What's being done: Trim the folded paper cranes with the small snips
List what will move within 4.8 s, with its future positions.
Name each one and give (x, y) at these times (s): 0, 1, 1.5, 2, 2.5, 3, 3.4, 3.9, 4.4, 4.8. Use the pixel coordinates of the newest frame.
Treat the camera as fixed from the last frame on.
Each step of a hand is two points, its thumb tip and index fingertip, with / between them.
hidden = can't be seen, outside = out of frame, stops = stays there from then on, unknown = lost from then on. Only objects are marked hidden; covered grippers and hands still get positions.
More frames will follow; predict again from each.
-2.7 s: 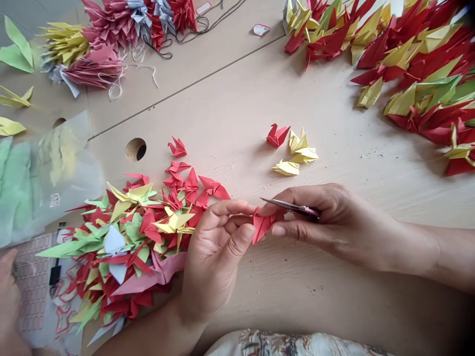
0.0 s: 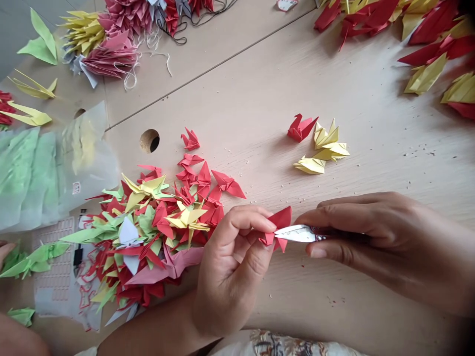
left hand: (268, 235)/(275, 231) (270, 235)/(273, 233) (271, 236)/(276, 232) (272, 235)/(278, 234) (274, 234)/(278, 232) (267, 232)/(276, 228) (266, 229)/(276, 222) (264, 222)/(263, 229) (266, 226)/(278, 218) (266, 228)/(281, 218)
right hand: (299, 247)/(294, 246) (309, 241)/(300, 239) (313, 238)/(304, 239) (313, 236)/(319, 246) (314, 235)/(313, 240) (310, 232)/(310, 240) (320, 230)/(305, 232) (317, 230)/(312, 235) (316, 230)/(315, 241) (315, 233)/(321, 244)

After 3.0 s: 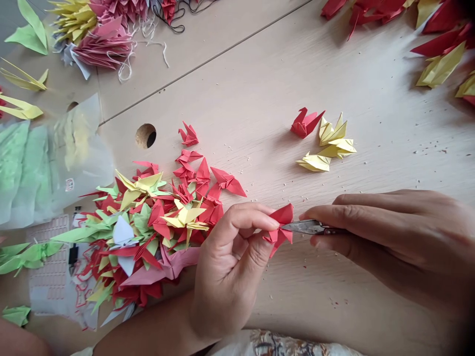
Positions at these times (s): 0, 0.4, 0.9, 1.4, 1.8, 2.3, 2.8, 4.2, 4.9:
left hand: (270, 233)/(280, 229) (268, 230)/(280, 222) (267, 222)/(266, 230) (268, 226)/(282, 218) (269, 228)/(285, 218) (273, 232)/(290, 220) (274, 229)/(289, 219) (272, 230)/(284, 220) (277, 230)/(287, 221)
right hand: (315, 233)/(315, 241) (325, 230)/(309, 233) (322, 231)/(317, 236) (321, 230)/(319, 242) (320, 233)/(326, 246) (323, 231)/(333, 252) (319, 234)/(320, 245) (320, 231)/(320, 240) (322, 232)/(323, 240)

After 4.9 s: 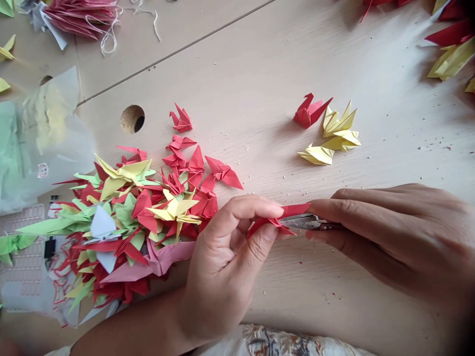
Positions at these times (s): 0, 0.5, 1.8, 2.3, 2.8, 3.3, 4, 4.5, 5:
small metal thread snips: (307, 222) (308, 226) (310, 229) (312, 228) (314, 229) (314, 228) (313, 228) (314, 231) (315, 235)
left hand: (276, 226)/(289, 216) (277, 226)/(282, 229) (277, 227)/(279, 229) (279, 229)/(295, 217) (280, 229)/(301, 229) (283, 229)/(297, 230) (285, 231)/(295, 227) (277, 227)/(296, 222) (275, 226)/(298, 222)
right hand: (322, 228)/(322, 236) (324, 229)/(324, 241) (329, 231)/(330, 241) (325, 229)/(334, 241) (328, 232)/(333, 242) (328, 233)/(325, 238) (331, 231)/(320, 234) (329, 232)/(322, 240) (326, 234)/(313, 235)

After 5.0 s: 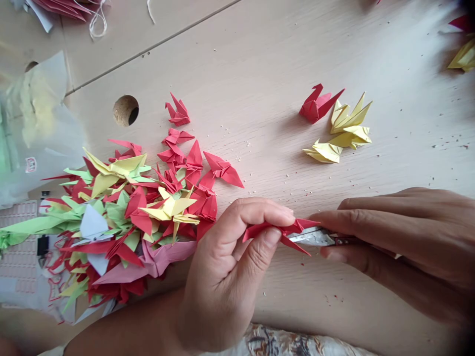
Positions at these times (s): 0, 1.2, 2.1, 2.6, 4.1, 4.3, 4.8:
small metal thread snips: (319, 237) (318, 232) stops
red paper crane: (284, 230) (287, 227) (278, 216) (283, 223) (286, 225) stops
left hand: (278, 229)/(305, 227) (283, 229)/(305, 223) (279, 223)/(270, 209) (286, 226)/(272, 218) (288, 229)/(269, 212) (284, 227)/(265, 208) (291, 229)/(272, 213)
right hand: (332, 238)/(317, 238) (327, 240)/(305, 230) unknown

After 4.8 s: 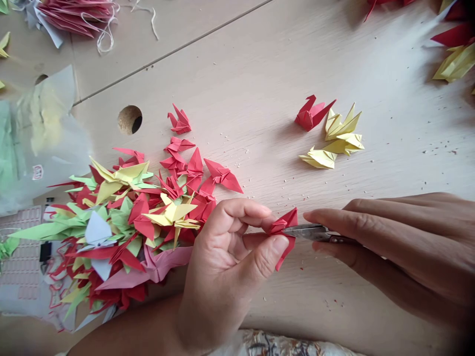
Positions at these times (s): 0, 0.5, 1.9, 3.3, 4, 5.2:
left hand: (288, 233)/(269, 218) (286, 231)/(272, 217) (272, 226)/(273, 218) (273, 231)/(293, 247) (273, 230)/(299, 227) (272, 231)/(298, 231)
right hand: (333, 235)/(336, 251) (337, 236)/(350, 263) (328, 233)/(318, 236) (329, 233)/(316, 234) (328, 240)/(324, 243) (335, 240)/(323, 247)

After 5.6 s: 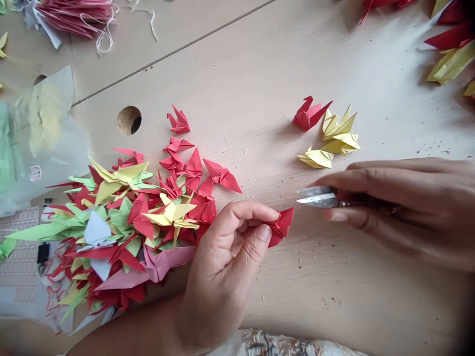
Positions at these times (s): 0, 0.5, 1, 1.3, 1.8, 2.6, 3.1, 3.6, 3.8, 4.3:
small metal thread snips: (328, 198) (349, 209) (341, 241) (356, 244) (347, 236) (342, 236) (349, 244) (365, 253) (375, 250) (369, 241)
red paper crane: (279, 225) (284, 225) (295, 250) (306, 246) (303, 249) (296, 243) (299, 257) (305, 260) (308, 254) (310, 250)
left hand: (267, 225)/(279, 219) (283, 230)/(279, 222) (296, 257)/(295, 260) (299, 256)/(300, 255) (308, 261)/(305, 253) (308, 258)/(304, 242) (305, 257)/(297, 241) (314, 269)/(291, 232) (322, 277)/(298, 237) (325, 273)/(292, 216)
right hand: (330, 213)/(309, 198) (304, 238)/(298, 209) (308, 278)/(305, 251) (325, 290)/(308, 259) (306, 276)/(299, 251) (303, 236)/(308, 252) (294, 261)/(308, 259) (305, 255)/(315, 257) (307, 255)/(318, 257) (306, 252)/(318, 246)

